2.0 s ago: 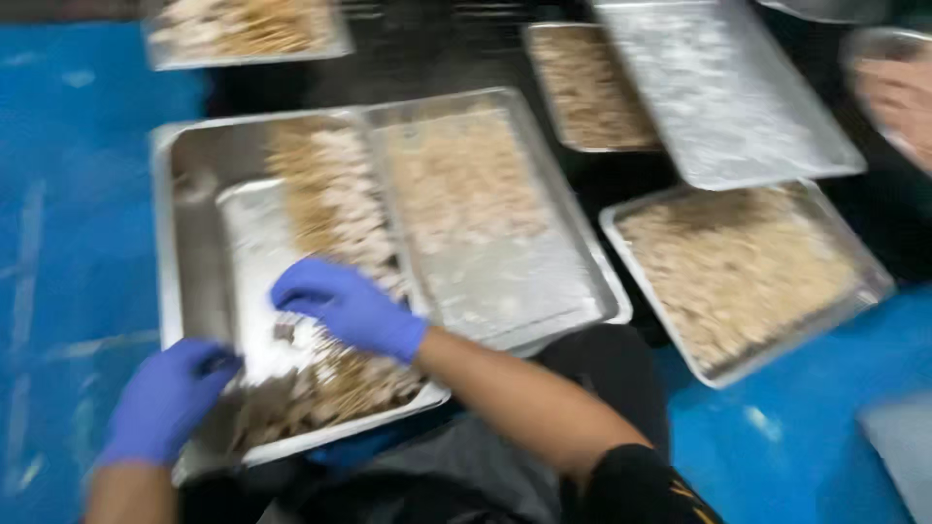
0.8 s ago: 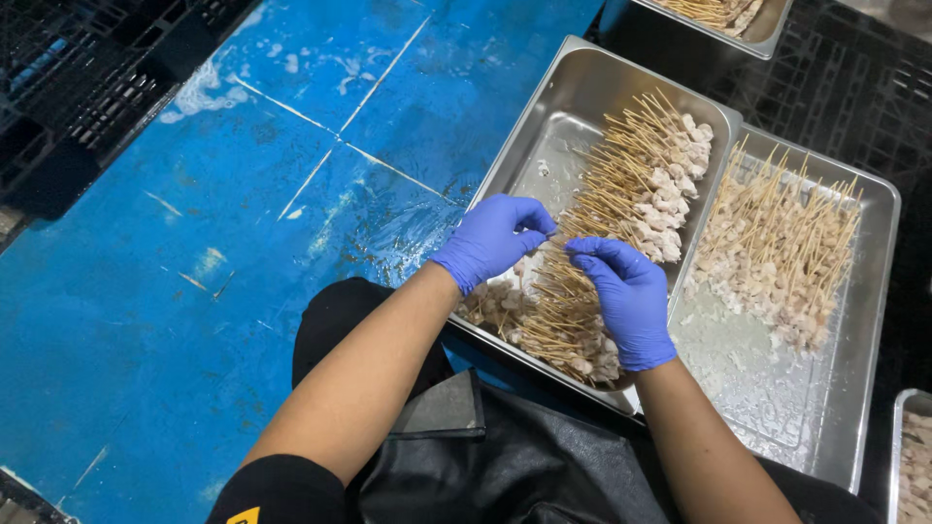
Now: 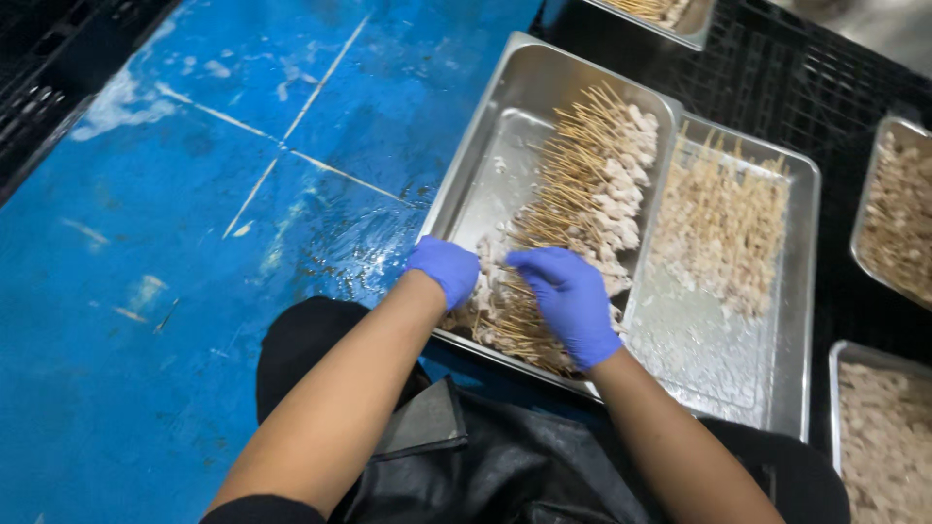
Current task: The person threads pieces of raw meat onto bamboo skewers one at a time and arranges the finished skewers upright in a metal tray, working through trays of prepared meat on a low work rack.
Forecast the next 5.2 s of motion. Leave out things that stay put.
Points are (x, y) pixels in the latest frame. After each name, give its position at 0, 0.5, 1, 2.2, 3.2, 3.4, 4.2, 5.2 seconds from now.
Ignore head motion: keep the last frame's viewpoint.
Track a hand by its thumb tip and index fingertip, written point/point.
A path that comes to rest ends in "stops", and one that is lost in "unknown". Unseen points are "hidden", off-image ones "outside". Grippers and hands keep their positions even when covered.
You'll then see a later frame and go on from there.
bunch of meat skewers: (495, 262) (451, 279) hidden hidden hidden hidden hidden hidden
bunch of meat skewers: hidden hidden hidden hidden (625, 260) (628, 272) (629, 289) (492, 247)
left hand: (461, 277)/(460, 275) (434, 245)/(445, 243) (439, 251)/(453, 234) (439, 238)/(445, 220) (461, 232)/(464, 217) (468, 231)/(472, 217) (471, 226)/(477, 211) (485, 205)/(495, 188)
right hand: (522, 273)/(512, 258) (460, 307)/(455, 298) (654, 216)/(661, 215) (619, 215)/(614, 211) (629, 239)/(627, 234) (637, 255)/(635, 252) (633, 265)/(636, 263) (515, 239)/(508, 226)

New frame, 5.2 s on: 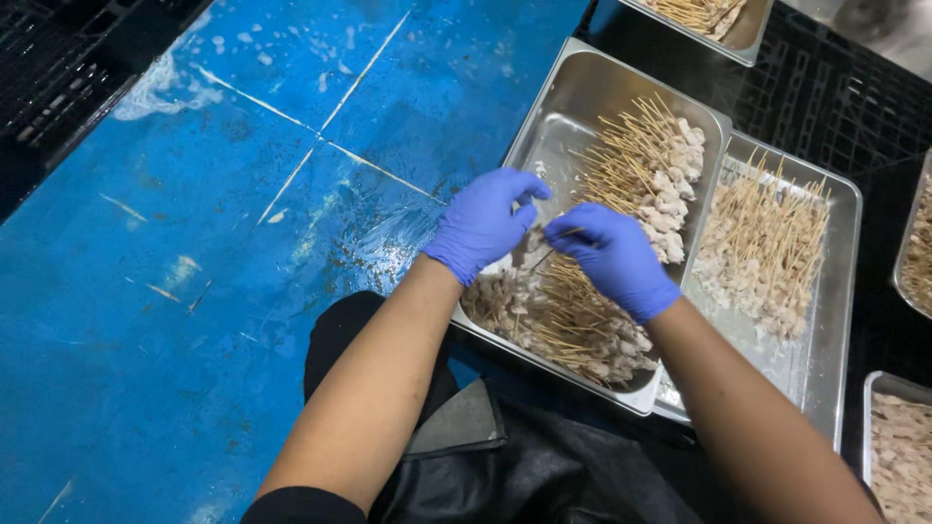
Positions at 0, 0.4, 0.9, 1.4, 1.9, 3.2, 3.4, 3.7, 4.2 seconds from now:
bunch of meat skewers: (533, 250) (533, 256) (493, 289) (497, 290) hidden hidden hidden hidden hidden
bunch of meat skewers: hidden hidden hidden hidden hidden hidden hidden (730, 274) (720, 240)
left hand: (529, 208)/(540, 191) (517, 217)/(537, 212) (510, 189)/(521, 175) (514, 184)/(519, 168) (518, 172)/(525, 148) (493, 188)/(499, 165) (490, 193)/(494, 171) (491, 197)/(493, 176) (494, 200)/(495, 182)
right hand: (557, 244)/(551, 231) (565, 256)/(559, 242) (503, 274)/(497, 266) (508, 275)/(496, 261) (541, 213)/(536, 208) (567, 279)/(566, 271) (737, 205)/(728, 206) (723, 249)/(748, 234) (713, 237)/(732, 232)

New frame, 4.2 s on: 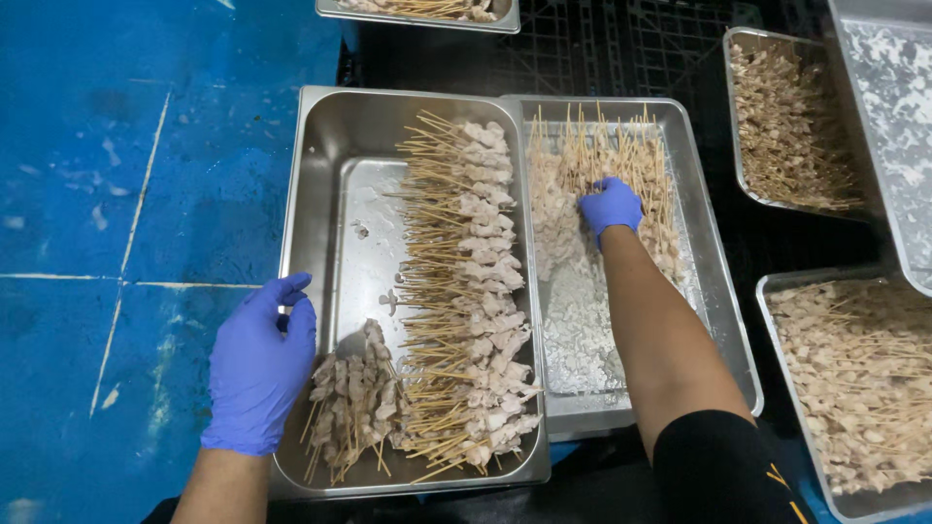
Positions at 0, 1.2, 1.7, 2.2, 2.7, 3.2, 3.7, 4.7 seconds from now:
bunch of meat skewers: (588, 196) (597, 245) (383, 345) (397, 337) (384, 336) (403, 304) (388, 316) (414, 297)
left hand: (305, 304)/(302, 278) (394, 307)/(395, 276) (399, 349)/(393, 301) (363, 350)/(373, 336) (382, 351)/(388, 320) (323, 323)/(326, 310) (343, 362)/(352, 347) (337, 332)/(339, 323)
right hand: (580, 197)/(596, 183) (637, 222)/(636, 208) (406, 327)/(397, 313) (417, 314)/(414, 302) (407, 325)/(401, 313) (437, 281)/(435, 269) (418, 303)/(414, 290) (443, 268)/(444, 263)

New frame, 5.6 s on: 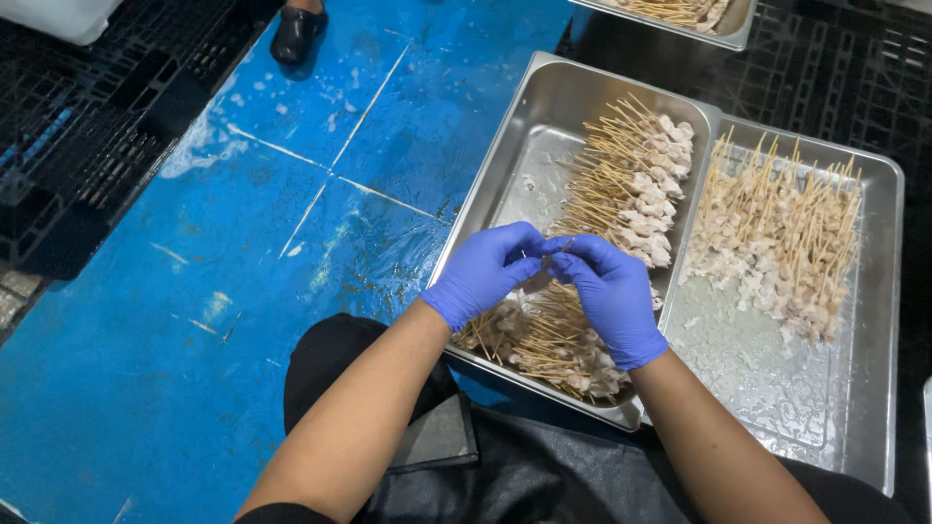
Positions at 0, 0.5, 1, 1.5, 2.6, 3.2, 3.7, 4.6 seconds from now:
bunch of meat skewers: (536, 271) (551, 267) (539, 264) (547, 260) (544, 274) (490, 275) hidden hidden
left hand: (539, 263)/(546, 245) (504, 259)/(506, 251) (502, 278)/(519, 261) (505, 254)/(507, 241) (528, 261)/(541, 251) (483, 249)/(483, 230) (467, 253)/(465, 233) (472, 239)/(471, 225)
right hand: (559, 258)/(550, 247) (580, 245)/(577, 236) (566, 251)/(561, 241) (567, 250)/(562, 241) (578, 249)/(573, 241) (484, 309)/(476, 298) (809, 252)/(825, 242) (791, 271)/(813, 274)

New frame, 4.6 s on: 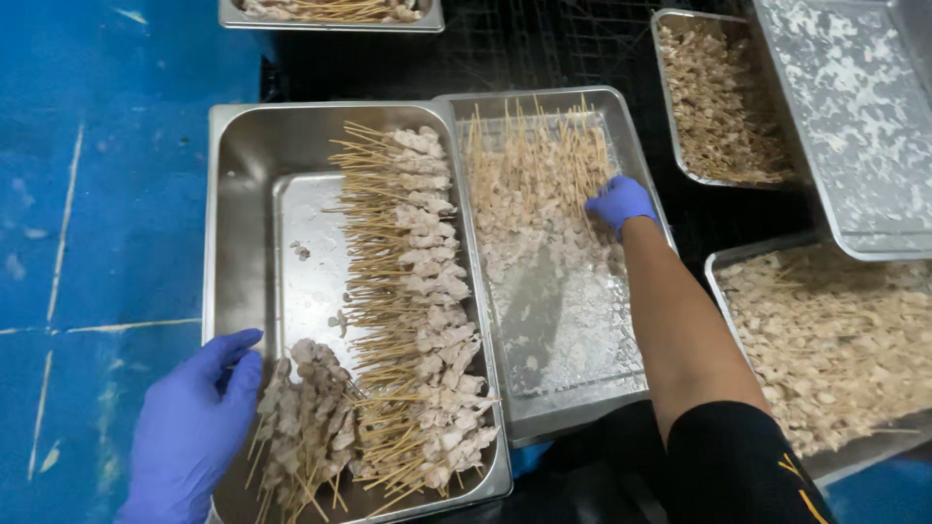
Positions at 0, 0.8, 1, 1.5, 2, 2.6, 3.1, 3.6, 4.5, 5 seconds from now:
bunch of meat skewers: (606, 233) (637, 233) (658, 227) (407, 287) (343, 343) (349, 333) (337, 366) (341, 369) (355, 329) (349, 337)
left hand: (259, 356)/(254, 334) (276, 334)/(275, 314) (293, 341)/(294, 318) (300, 350)/(286, 311) (298, 340)/(296, 323) (291, 359)/(297, 350) (326, 354)/(330, 331) (317, 335)/(319, 319) (282, 321)/(281, 316) (308, 345)/(314, 317)
right hand: (587, 204)/(603, 198) (648, 214)/(652, 205) (688, 209)/(691, 200) (449, 272)/(447, 256) (365, 339)/(361, 323) (373, 325)/(368, 311) (359, 352)/(352, 339) (358, 362)/(349, 349) (389, 317)/(383, 305) (382, 329)/(374, 315)

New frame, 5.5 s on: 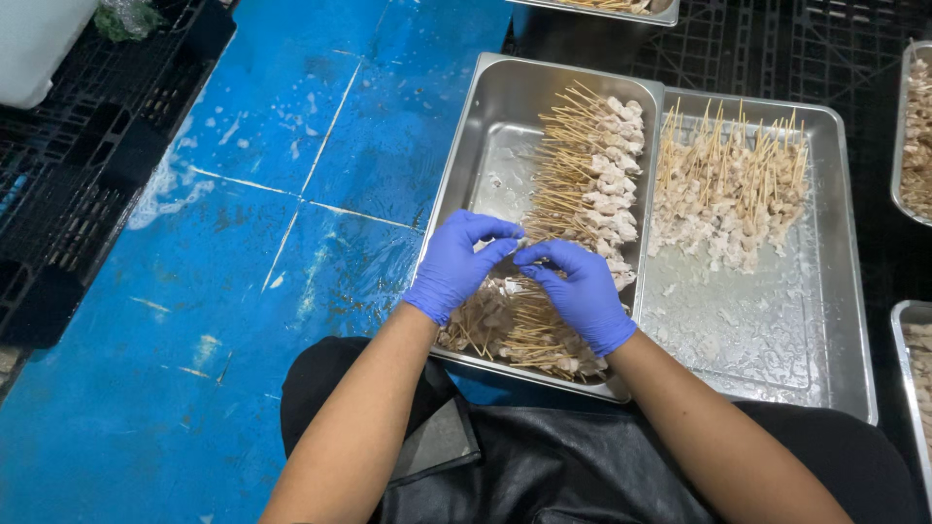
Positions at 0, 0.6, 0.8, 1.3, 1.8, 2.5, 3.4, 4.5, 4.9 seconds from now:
bunch of meat skewers: (510, 262) (531, 237) (537, 232) (520, 246) (532, 252) (561, 212) (533, 228) (536, 253) (535, 253)
left hand: (515, 248)/(517, 233) (476, 236)/(478, 225) (499, 272)/(503, 264) (503, 247)/(512, 226) (528, 260)/(528, 247) (443, 230)/(441, 224) (491, 272)/(488, 262) (538, 259)/(537, 241) (516, 227)/(513, 219)
right hand: (526, 271)/(522, 260) (561, 239)/(560, 228) (571, 231)/(573, 218) (544, 251)/(541, 237) (552, 243)/(553, 233) (604, 208)/(608, 203) (566, 224)/(570, 212) (547, 257)/(546, 241) (559, 241)/(561, 226)

